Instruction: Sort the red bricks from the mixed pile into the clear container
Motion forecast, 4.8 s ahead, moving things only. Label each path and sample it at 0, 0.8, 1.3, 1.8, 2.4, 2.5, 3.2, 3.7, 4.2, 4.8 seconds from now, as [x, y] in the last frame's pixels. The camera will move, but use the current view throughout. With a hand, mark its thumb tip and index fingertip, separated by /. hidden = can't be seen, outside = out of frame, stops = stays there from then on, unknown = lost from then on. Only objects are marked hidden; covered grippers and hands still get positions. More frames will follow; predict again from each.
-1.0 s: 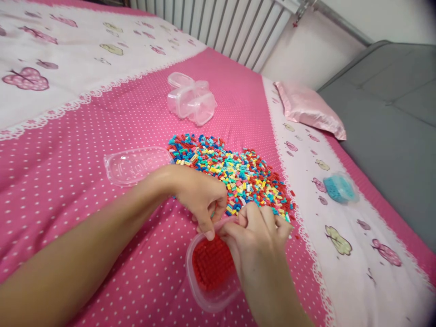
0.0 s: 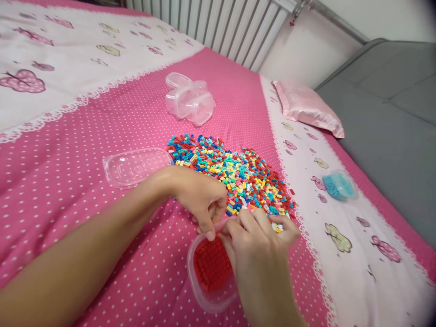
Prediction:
clear container with red bricks: [218, 267] [220, 267] [221, 268] [219, 269] [226, 261] stops
left hand: [208, 243]/[207, 232] [214, 249]/[210, 232] [215, 249]/[212, 234] [212, 246]/[213, 235] [217, 195]/[218, 191] [208, 164]/[208, 162] [187, 160]/[188, 160] [185, 158]/[182, 166] [191, 156]/[185, 162] [231, 229]/[242, 238]
right hand: [236, 222]/[228, 235] [239, 225]/[228, 249] [223, 235]/[216, 257] [217, 236]/[211, 256] [249, 247]/[234, 249] [266, 245]/[252, 240] [261, 227]/[252, 228] [255, 228]/[248, 232] [258, 227]/[250, 231] [251, 233]/[248, 237]

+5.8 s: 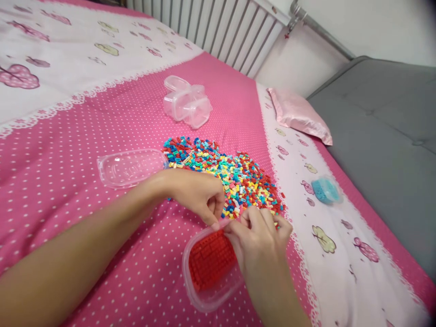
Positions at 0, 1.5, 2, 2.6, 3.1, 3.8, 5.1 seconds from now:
small red brick: hidden hidden hidden hidden [247, 218] [231, 232] hidden
left hand: [217, 235]/[214, 228] [187, 167]/[190, 169] [196, 197]/[200, 193] [200, 188]/[200, 193] [248, 225]/[240, 222] [227, 211]/[222, 204] [215, 242]/[207, 232]
right hand: [231, 225]/[228, 234] [258, 228]/[248, 232] [259, 226]/[248, 230] [260, 226]/[250, 230] [254, 225]/[247, 226] [239, 235]/[232, 241] [236, 229]/[227, 239]

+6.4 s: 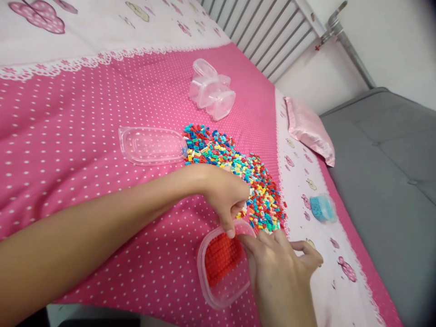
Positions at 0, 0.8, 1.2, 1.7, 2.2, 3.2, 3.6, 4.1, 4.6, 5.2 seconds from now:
left hand: [223, 230]/[220, 224] [224, 231]/[219, 224] [227, 228]/[220, 221] [231, 233]/[222, 222] [223, 227]/[222, 223] [221, 227]/[222, 225] [221, 227]/[222, 224] [237, 211]/[229, 208] [229, 236]/[213, 227] [228, 237]/[213, 227]
right hand: [261, 233]/[239, 243] [257, 237]/[239, 243] [258, 238]/[245, 239] [252, 234]/[239, 235] [255, 233]/[240, 237] [262, 236]/[241, 241] [259, 239]/[241, 244] [254, 234]/[245, 232] [247, 229]/[243, 233] [251, 226]/[243, 232]

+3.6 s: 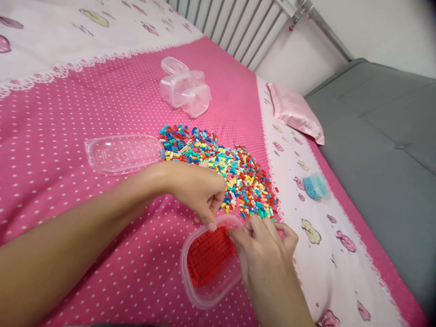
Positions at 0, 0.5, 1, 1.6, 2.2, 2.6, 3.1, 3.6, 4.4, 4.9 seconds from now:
clear container with red bricks: [212, 259] [212, 257] [214, 254] [214, 254] [214, 253] [214, 253] stops
left hand: [206, 226]/[206, 223] [218, 207]/[211, 206] [213, 234]/[193, 228] [211, 235]/[193, 228] stops
right hand: [245, 231]/[230, 239] [241, 227]/[231, 227] [235, 222]/[231, 227] [239, 219]/[232, 227] [237, 215]/[232, 226] [236, 216]/[232, 227] [233, 210]/[229, 217] [230, 210]/[228, 217] [228, 212]/[226, 222] [231, 217]/[229, 223]

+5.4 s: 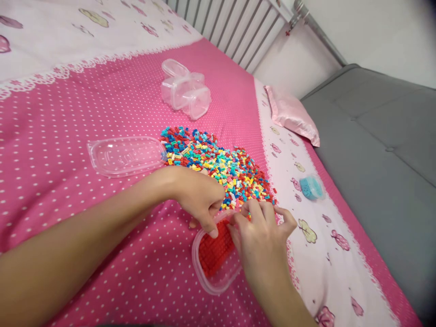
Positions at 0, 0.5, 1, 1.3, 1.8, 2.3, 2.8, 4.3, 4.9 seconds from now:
clear container with red bricks: [218, 252] [219, 250] [221, 249] [220, 241] [229, 239] [225, 239] stops
left hand: [212, 234]/[196, 228] [212, 234]/[196, 228] [213, 232]/[197, 226] [220, 215]/[211, 215] [221, 152]/[207, 157] [213, 152]/[201, 155] [209, 184]/[207, 184] [225, 206]/[226, 215] [209, 203]/[201, 202]
right hand: [241, 215]/[234, 223] [238, 212]/[233, 222] [247, 216]/[239, 218] [250, 224]/[238, 217] [258, 243]/[244, 224] [244, 246]/[239, 223] [255, 241]/[244, 227] [264, 225]/[258, 220] [212, 234]/[200, 246]

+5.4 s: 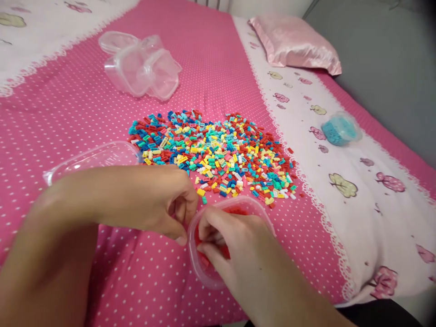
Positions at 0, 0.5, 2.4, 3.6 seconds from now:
right hand: [212, 239]/[204, 246] [215, 252]/[210, 254] [216, 244]/[212, 261] [218, 241]/[208, 261]

